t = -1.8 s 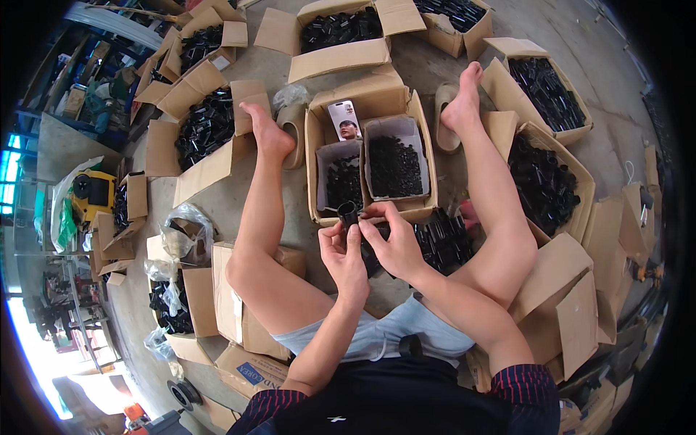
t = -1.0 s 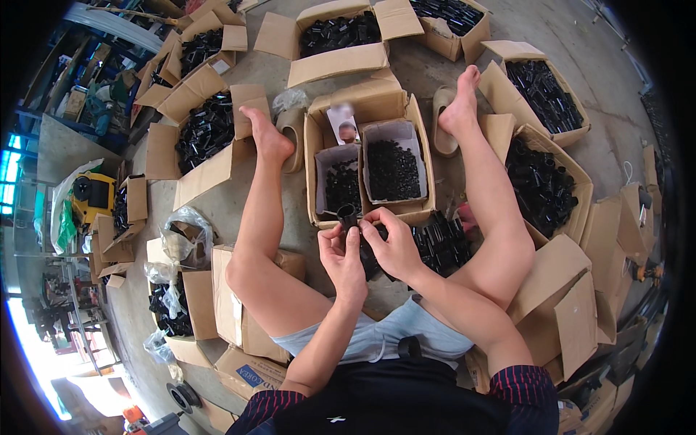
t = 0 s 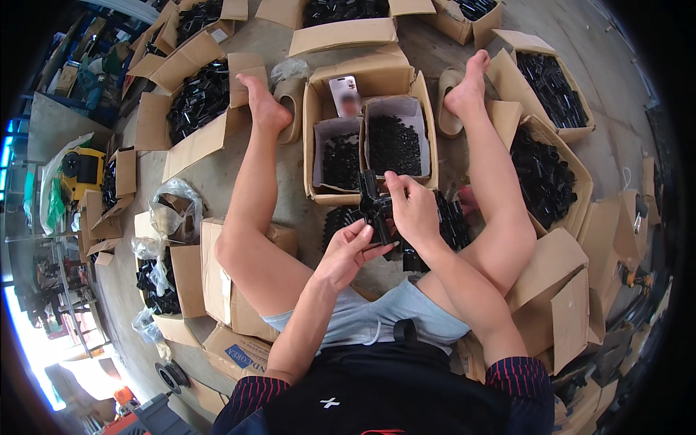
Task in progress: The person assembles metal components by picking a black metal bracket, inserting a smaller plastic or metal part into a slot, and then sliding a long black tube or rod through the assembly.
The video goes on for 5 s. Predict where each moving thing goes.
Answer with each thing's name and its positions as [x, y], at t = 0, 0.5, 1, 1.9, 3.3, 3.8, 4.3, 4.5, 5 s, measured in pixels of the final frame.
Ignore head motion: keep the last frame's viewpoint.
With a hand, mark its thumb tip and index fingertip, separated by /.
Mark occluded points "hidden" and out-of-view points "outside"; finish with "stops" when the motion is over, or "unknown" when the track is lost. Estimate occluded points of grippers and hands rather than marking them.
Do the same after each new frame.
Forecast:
black metal corner pipe joint: [374, 204] [372, 201] [332, 181] [289, 131] [327, 146] [296, 132] [300, 127] [296, 127] [293, 127]
left hand: [373, 224]/[384, 220] [383, 230]/[380, 219] [339, 208]/[335, 198] [288, 155]/[277, 138] [324, 167]/[310, 151] [300, 147]/[294, 148] [299, 145]/[304, 142] stops
right hand: [389, 175]/[392, 186] [398, 173]/[398, 176] [397, 163]/[394, 163] [339, 166]/[342, 160] [345, 137]/[342, 130] [400, 146]/[401, 141] [398, 146]/[399, 140] [398, 146]/[397, 143] [366, 133]/[370, 127]

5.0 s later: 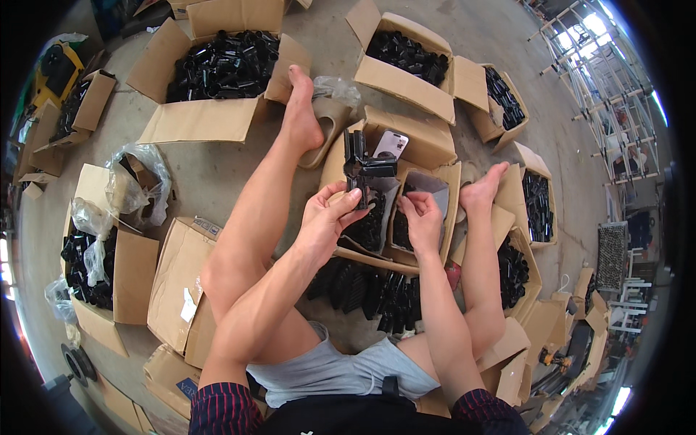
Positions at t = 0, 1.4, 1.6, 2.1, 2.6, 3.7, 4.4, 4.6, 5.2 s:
left hand: [354, 191]/[354, 184] [363, 200]/[351, 186] [361, 198]/[350, 185] [358, 198]/[347, 185] [357, 198]/[346, 186] [362, 201]/[350, 188] stops
right hand: [402, 200]/[405, 195] [373, 190]/[375, 187] [373, 190]/[375, 187] [371, 191]/[373, 189] [370, 189]/[372, 187] [381, 189]/[377, 187] stops

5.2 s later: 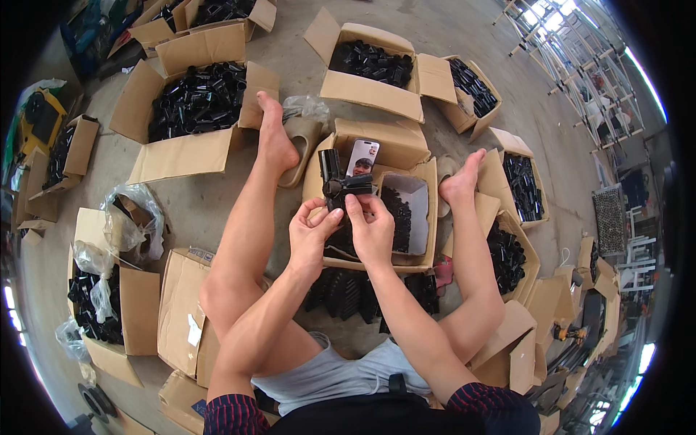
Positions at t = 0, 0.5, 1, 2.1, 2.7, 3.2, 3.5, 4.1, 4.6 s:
black metal corner pipe joint: [334, 188] [332, 187] [331, 187] [378, 241] hidden hidden hidden hidden hidden
left hand: [338, 212]/[326, 202] [332, 210]/[322, 200] [334, 211]/[321, 201] [365, 262]/[359, 245] [354, 281]/[353, 276] [302, 278]/[298, 261] [313, 290]/[312, 279] [330, 301]/[327, 295] [333, 297]/[330, 291]
right hand: [350, 200]/[350, 199] [345, 201]/[348, 199] [344, 199]/[345, 200] [389, 249]/[384, 240] [463, 270]/[456, 268] [398, 307]/[397, 299] [370, 311]/[371, 302] [361, 316]/[361, 305] [359, 315]/[359, 308]

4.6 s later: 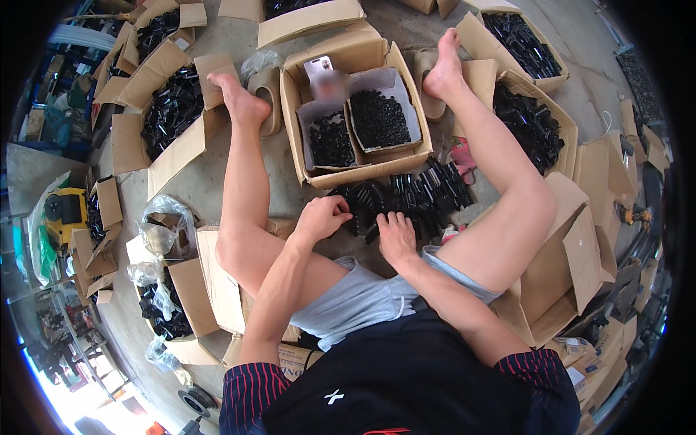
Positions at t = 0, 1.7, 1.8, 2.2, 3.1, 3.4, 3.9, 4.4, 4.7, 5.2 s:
black metal angle bracket half: hidden [368, 163] [370, 164] [364, 160] [225, 122] [239, 119] [274, 115] [282, 121] [286, 120] [301, 120]
black metal angle bracket half: [375, 232] [395, 155] [395, 155] [393, 155] [241, 92] [256, 89] [296, 94] [304, 97] [308, 96] [321, 101]
small black bolt: hidden hidden hidden hidden hidden [326, 137] [313, 110] [311, 107] [309, 109] hidden
left hand: [348, 217]/[343, 212] [373, 174]/[388, 170] [373, 174]/[388, 171] [375, 176]/[384, 172] [245, 125]/[243, 115] [259, 123]/[258, 114] [294, 124]/[294, 117] [304, 128]/[299, 124] [307, 131]/[304, 122] [320, 132]/[312, 117]
right hand: [386, 230]/[383, 222] [400, 160]/[408, 156] [400, 160]/[407, 156] [397, 161]/[404, 154] [339, 157]/[336, 158] [324, 133]/[321, 131] [320, 112]/[318, 98] [319, 110]/[324, 101] [316, 114]/[328, 108] [328, 115]/[339, 105]

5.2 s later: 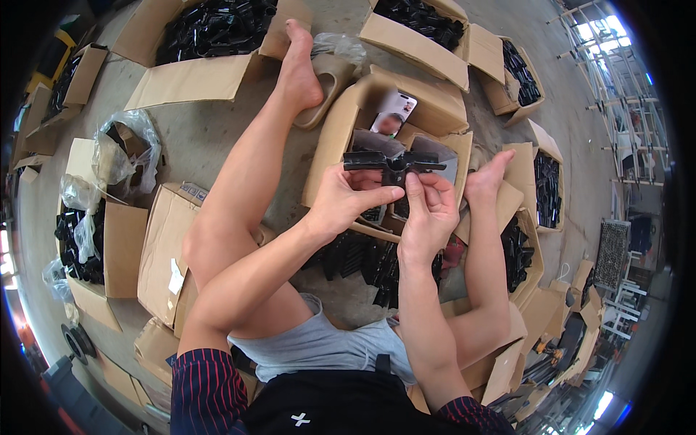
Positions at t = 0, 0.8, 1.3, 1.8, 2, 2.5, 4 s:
black metal angle bracket half: [381, 162] [376, 177] [346, 141] [355, 156] [362, 155] [359, 155] [356, 159]
black metal angle bracket half: [415, 162] [395, 176] [373, 137] [384, 153] [389, 158] [387, 159] [385, 162]
left hand: [398, 193]/[396, 170] [373, 179]/[383, 184] [346, 151]/[352, 151] [360, 165]/[357, 165] [364, 169]/[362, 167] [366, 173]/[361, 165] [370, 177]/[363, 169]
right hand: [409, 178]/[423, 175] [390, 179]/[401, 177] [409, 187]/[412, 180] [410, 174]/[411, 169] [388, 174]/[390, 167] [387, 169]/[386, 166] [381, 173]/[383, 173]

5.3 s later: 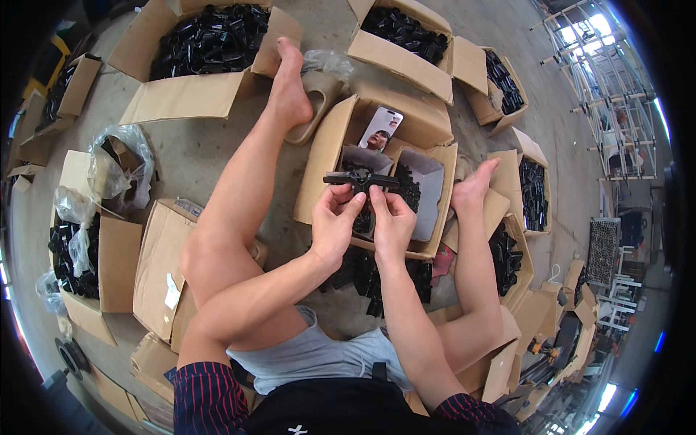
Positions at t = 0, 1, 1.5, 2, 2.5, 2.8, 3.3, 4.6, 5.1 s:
black metal angle bracket half: [351, 179] [353, 181] [376, 201] [371, 192] [381, 190] [383, 199] [386, 209] [375, 195] [321, 136]
black metal angle bracket half: [378, 182] [380, 183] [400, 215] [391, 229] [388, 234] [382, 244] hidden [377, 239] hidden
long black metal channel bracket: hidden hidden hidden hidden [390, 281] [441, 276] [419, 233] [391, 218] [336, 134]
left hand: [361, 196]/[355, 189] [364, 197]/[357, 190] [374, 190]/[376, 194] [381, 204]/[381, 187] [386, 199]/[392, 190] [391, 209]/[398, 198] [385, 217]/[399, 206] [379, 201]/[385, 189] [331, 157]/[324, 123]
right hand: [373, 191]/[372, 190] [387, 193]/[390, 190] [404, 229]/[417, 214] [406, 259]/[413, 248] [386, 286]/[395, 276] [439, 282]/[444, 274] [422, 266]/[431, 263] [396, 248]/[410, 243] [360, 179]/[357, 173]

